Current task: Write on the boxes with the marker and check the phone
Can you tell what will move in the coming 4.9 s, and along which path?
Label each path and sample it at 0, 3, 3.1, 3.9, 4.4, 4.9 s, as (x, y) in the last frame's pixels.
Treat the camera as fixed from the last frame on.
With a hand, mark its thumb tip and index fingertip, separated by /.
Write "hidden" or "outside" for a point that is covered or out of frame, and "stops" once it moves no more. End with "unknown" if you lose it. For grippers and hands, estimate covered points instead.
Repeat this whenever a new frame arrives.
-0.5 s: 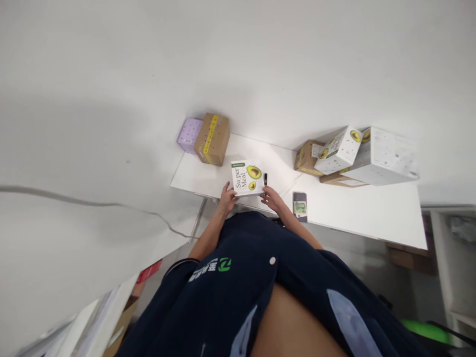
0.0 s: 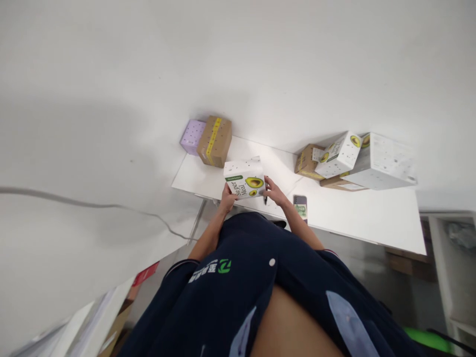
white avocado-print Super Meal box: (245, 178) (248, 188) (248, 188) (246, 182) (246, 182) (246, 178)
left hand: (238, 197)/(235, 184) (240, 195)/(230, 179) (240, 195)/(230, 179) (232, 179)/(232, 185) (225, 177)/(234, 180) (235, 181)/(231, 174)
right hand: (263, 193)/(260, 177) (268, 192)/(267, 181) (269, 191)/(270, 185) (266, 188)/(263, 181) (265, 178)/(262, 176) (262, 188)/(260, 177)

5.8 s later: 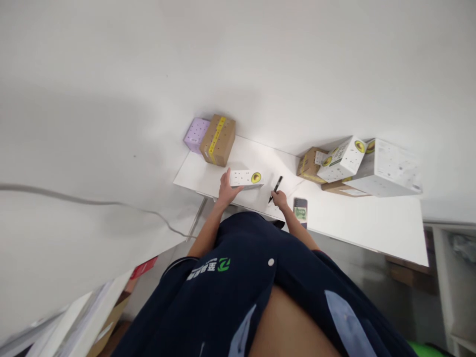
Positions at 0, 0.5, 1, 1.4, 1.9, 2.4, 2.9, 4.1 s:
black marker: (276, 188) (271, 181) (261, 180) (259, 180) (259, 180) (279, 178) (274, 193) (270, 194)
left hand: (243, 187)/(229, 169) (249, 183)/(237, 169) stops
right hand: (273, 192)/(274, 194) (260, 175)/(259, 172) (250, 178)/(250, 179) (249, 179)/(249, 180) (248, 178)/(249, 180) (267, 176)/(267, 179) (272, 200)/(274, 201) (294, 202)/(290, 207)

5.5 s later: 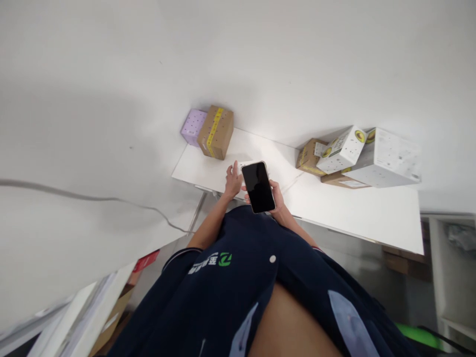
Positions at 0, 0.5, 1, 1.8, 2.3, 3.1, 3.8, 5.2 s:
white avocado-print Super Meal box: hidden hidden hidden (251, 169) (252, 172) (184, 109) (181, 112) (181, 112)
white avocado-print Super Meal box: (343, 150) (343, 150) (343, 150) (343, 150) (343, 150) (343, 150) (344, 149) (247, 175)
smartphone: (258, 187) (258, 186) (259, 184) (285, 195) (294, 198) stops

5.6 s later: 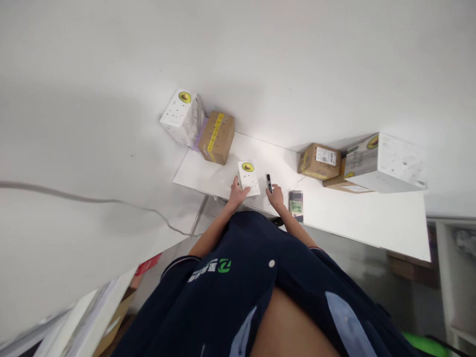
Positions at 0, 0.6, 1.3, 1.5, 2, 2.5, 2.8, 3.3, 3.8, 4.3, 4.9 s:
black marker: (269, 185) (271, 191) (275, 191) (275, 192) (276, 187) (278, 190) (278, 187) (279, 179) (277, 171) (286, 168) (262, 171)
right hand: (267, 189)/(271, 186) (270, 196)/(271, 196) (272, 196)/(273, 196) (272, 196)/(274, 196) (271, 190)/(274, 191) (274, 192)/(277, 193) (273, 190)/(276, 191) (276, 182)/(278, 183) (271, 175)/(271, 175) (281, 162)/(272, 167) (250, 172)/(251, 172)

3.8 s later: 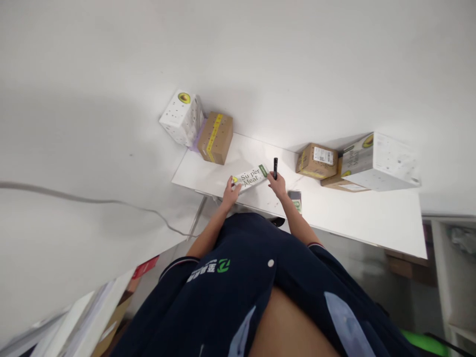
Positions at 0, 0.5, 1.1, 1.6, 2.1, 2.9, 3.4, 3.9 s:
black marker: (275, 172) (284, 168) (261, 171) (259, 173) (259, 173) (273, 172) (271, 192) (269, 192)
right hand: (269, 175)/(270, 175) (279, 162)/(270, 167) (249, 172)/(250, 172) (247, 173)/(249, 174) (247, 173)/(248, 174) (263, 172)/(263, 174) (270, 196)/(271, 197) (285, 200)/(296, 196)

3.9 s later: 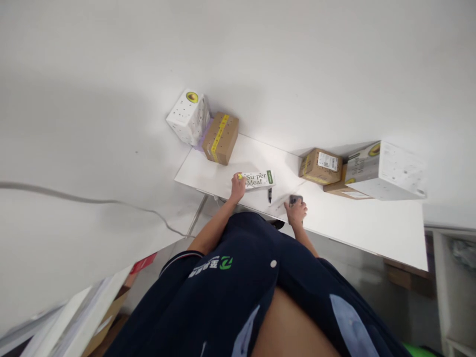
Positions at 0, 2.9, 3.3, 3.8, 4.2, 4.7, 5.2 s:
white avocado-print Super Meal box: (254, 180) (244, 178) (252, 180) (255, 180) (240, 185) (186, 164) (182, 159)
smartphone: (295, 205) (261, 192) (280, 195) (300, 206) (299, 206) (300, 205) (299, 209)
left hand: (243, 178)/(242, 175) (243, 175)/(242, 174) (243, 177)/(241, 173) (248, 186)/(240, 173) (236, 197)/(226, 184) (195, 179)/(173, 181) (208, 188)/(197, 181)
right hand: (286, 203)/(298, 200) (269, 184)/(253, 184) (288, 190)/(274, 188) (296, 205)/(304, 203) (293, 206)/(305, 203) (297, 205)/(306, 203) (312, 174)/(329, 172)

